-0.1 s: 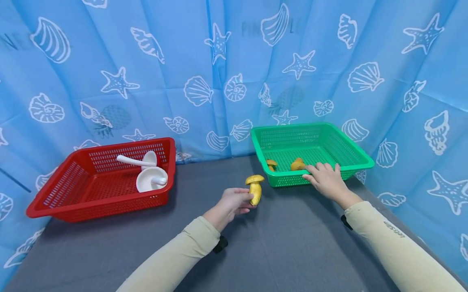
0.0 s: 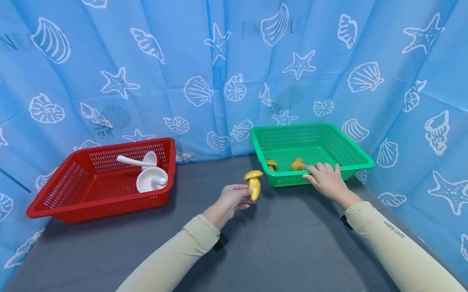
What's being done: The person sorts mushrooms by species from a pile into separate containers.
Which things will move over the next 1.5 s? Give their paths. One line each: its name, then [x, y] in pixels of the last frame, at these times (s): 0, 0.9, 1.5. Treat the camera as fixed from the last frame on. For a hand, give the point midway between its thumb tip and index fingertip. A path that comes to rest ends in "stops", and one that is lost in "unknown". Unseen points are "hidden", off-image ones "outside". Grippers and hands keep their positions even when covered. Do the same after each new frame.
yellow toy mushroom: [254, 185] [268, 160] [273, 153]
left hand: [256, 190] [269, 165] [276, 157]

